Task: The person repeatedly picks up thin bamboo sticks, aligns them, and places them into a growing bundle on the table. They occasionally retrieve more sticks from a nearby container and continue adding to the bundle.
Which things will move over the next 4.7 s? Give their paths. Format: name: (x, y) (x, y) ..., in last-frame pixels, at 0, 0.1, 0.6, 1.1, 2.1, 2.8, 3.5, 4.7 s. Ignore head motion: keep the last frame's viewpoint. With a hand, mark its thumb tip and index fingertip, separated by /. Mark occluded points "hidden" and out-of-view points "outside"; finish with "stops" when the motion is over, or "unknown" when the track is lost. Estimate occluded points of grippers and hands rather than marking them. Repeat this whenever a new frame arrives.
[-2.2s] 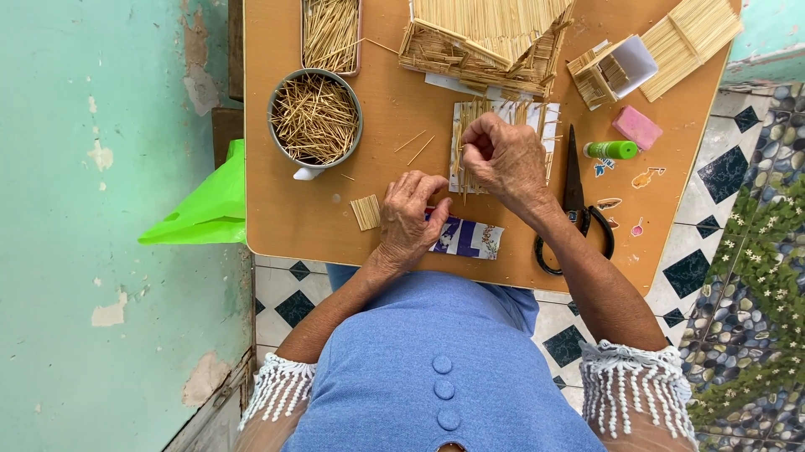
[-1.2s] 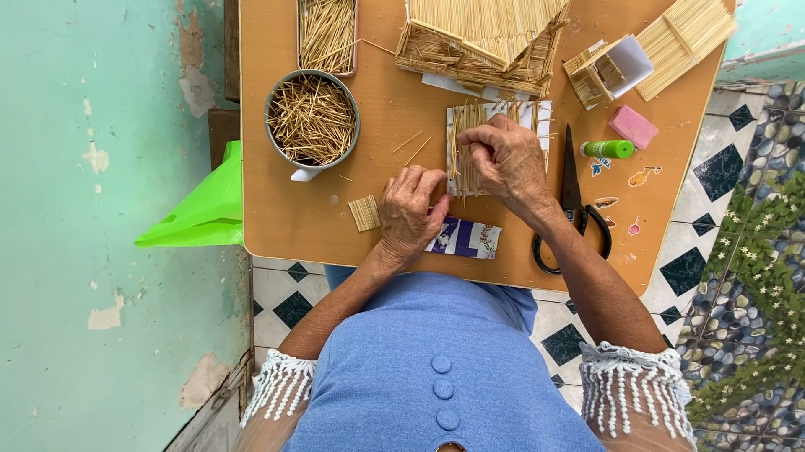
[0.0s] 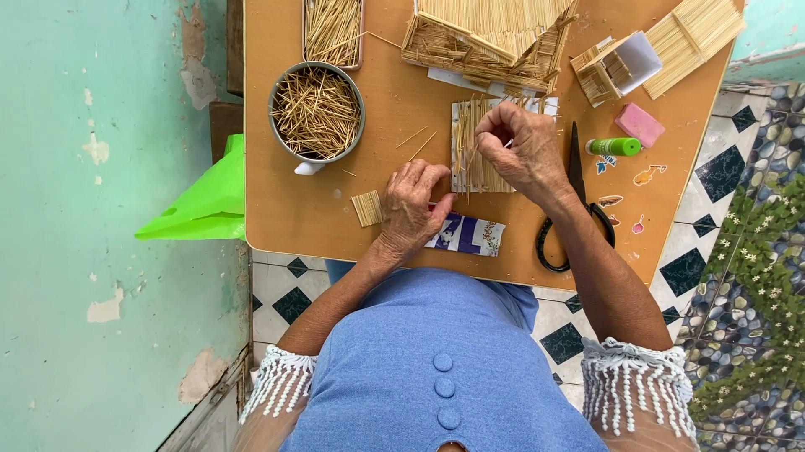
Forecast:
short bamboo stick: (473, 156) (472, 156) (466, 160) (465, 160) (464, 160) (469, 163) (472, 154) (461, 168)
right hand: (481, 137)/(481, 135) (483, 138)/(480, 136) (477, 146)/(475, 145) (479, 147)/(475, 148) (474, 148)/(471, 148) (483, 145)/(480, 146) (478, 139)/(478, 138) (468, 155)/(469, 154)

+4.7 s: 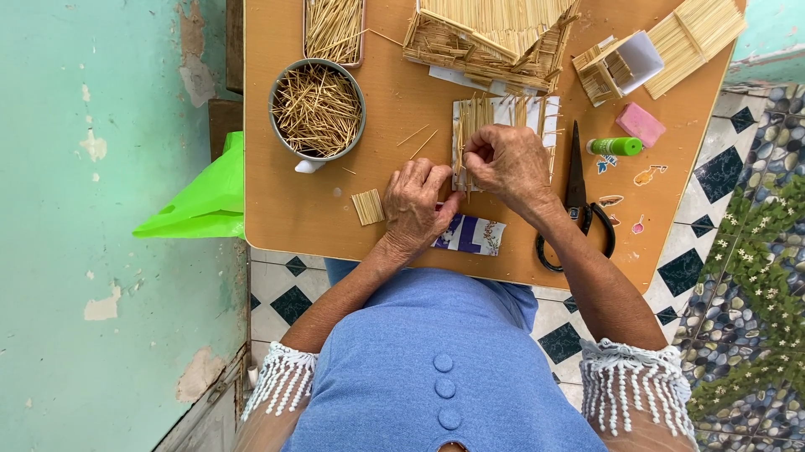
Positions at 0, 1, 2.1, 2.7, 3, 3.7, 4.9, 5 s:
short bamboo stick: (462, 167) (461, 168) (516, 180) hidden hidden hidden hidden hidden
right hand: (468, 154)/(470, 153) (470, 152)/(472, 154) (504, 163)/(498, 157) (476, 226)/(474, 230) (487, 220)/(487, 223) (497, 174)/(479, 165) (499, 165)/(484, 159) (498, 165)/(482, 157)

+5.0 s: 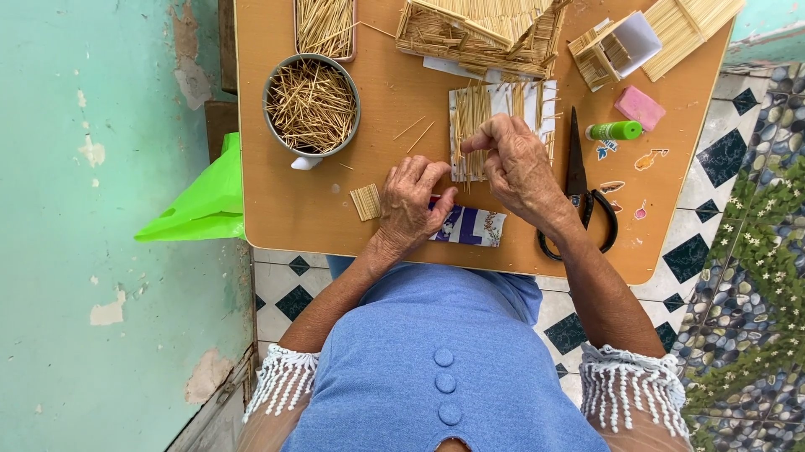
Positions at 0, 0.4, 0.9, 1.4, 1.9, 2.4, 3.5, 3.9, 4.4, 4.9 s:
left hand: (454, 188)/(449, 172) (462, 182)/(446, 169) (460, 176)/(448, 171) (457, 171)/(448, 173) (454, 173)/(448, 174) (450, 171)/(448, 174) (454, 171)/(441, 171) (449, 169)/(443, 169) (409, 155)/(410, 148) (414, 142)/(411, 146)
right hand: (495, 154)/(479, 147) (493, 159)/(473, 150) (493, 155)/(476, 138) (486, 160)/(468, 144) (486, 165)/(472, 159) (485, 163)/(457, 133) (492, 169)/(468, 150) (477, 167)/(465, 149) (497, 150)/(479, 141) (522, 157)/(518, 149)

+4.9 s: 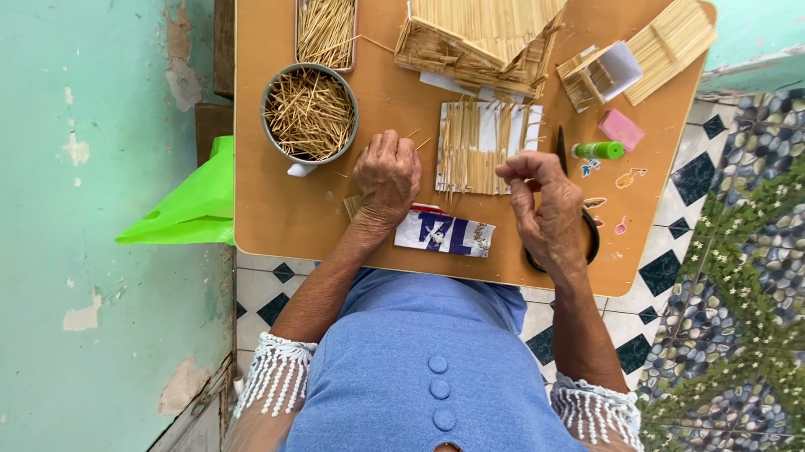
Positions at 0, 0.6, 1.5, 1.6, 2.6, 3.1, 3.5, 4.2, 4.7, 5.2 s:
thin bamboo stick: (424, 142) (421, 145) (416, 150) (432, 166) (448, 174) (436, 176) (447, 183) hidden hidden hidden
left hand: (407, 154)/(405, 158) (407, 153)/(416, 141) (421, 171)/(418, 168) (432, 179)/(428, 174) (448, 172)/(451, 166) (434, 168)/(434, 169) (446, 174)/(444, 171) (393, 168)/(389, 157) (390, 163)/(389, 147) (388, 166)/(391, 148)
right hand: (513, 173)/(509, 165) (513, 177)/(507, 171) (515, 141)/(508, 136) (507, 145)/(502, 140) (514, 156)/(512, 147) (508, 171)/(512, 167) (489, 179)/(490, 178) (371, 102)/(362, 100) (343, 9)/outside (360, 14)/outside

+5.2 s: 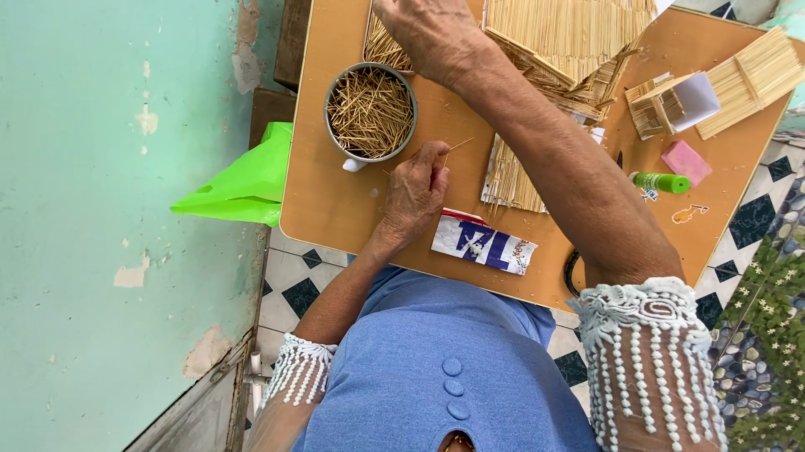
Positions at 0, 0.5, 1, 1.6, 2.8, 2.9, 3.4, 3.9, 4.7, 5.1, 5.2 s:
thin bamboo stick: hidden hidden hidden hidden hidden hidden hidden hidden (394, 87) (390, 79) (377, 78)
left hand: (439, 170)/(445, 153) (440, 168)/(444, 152) (439, 171)/(443, 150) (432, 170)/(441, 139) (417, 189)/(421, 166) (394, 169)/(402, 145) unknown
right hand: (433, 18)/outside (405, 64)/(392, 22) (428, 34)/(401, 38) (425, 53)/(394, 23) (391, 38)/(392, 30) (384, 22)/(398, 40) (444, 7)/(428, 34) (411, 45)/(416, 56) (410, 83)/(401, 72) (417, 87)/(404, 79) (415, 85)/(405, 81)

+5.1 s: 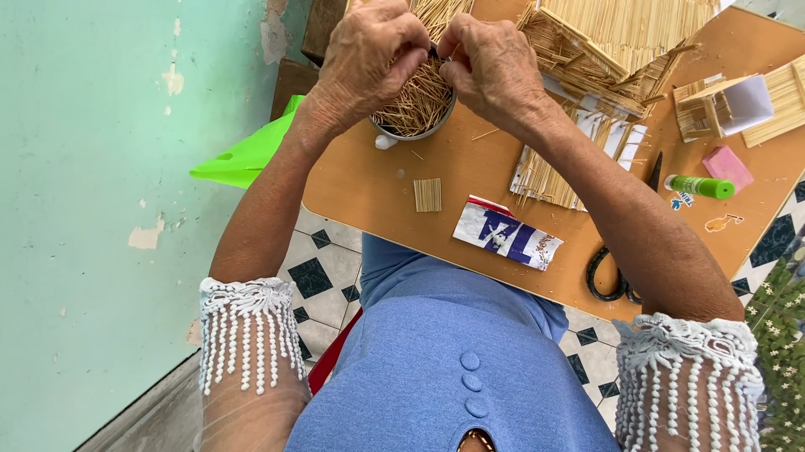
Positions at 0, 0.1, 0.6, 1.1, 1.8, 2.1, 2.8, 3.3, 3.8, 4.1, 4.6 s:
thin bamboo stick: (434, 53) (423, 49) (388, 45) (392, 53) (393, 59) (423, 68) (499, 154) (582, 212) (633, 194) (623, 193) (609, 187)
left hand: (424, 47)/(420, 48) (416, 41)/(414, 43) (380, 36)/(379, 46) (386, 49)/(386, 60) (385, 57)/(398, 55) (418, 66)/(421, 65) (506, 158)/(498, 154) (585, 209)/(578, 206) (638, 191)/(624, 190) (636, 188)/(628, 178) (624, 171)/(620, 163)
right hand: (458, 65)/(447, 55) (457, 63)/(448, 57) (442, 53)/(429, 45) (465, 43)/(451, 29) (473, 50)/(458, 29) (446, 47)/(429, 31) (719, 99)/(721, 124) outside (723, 297)/(712, 318) (632, 279)/(676, 266) (622, 278)/(667, 256)

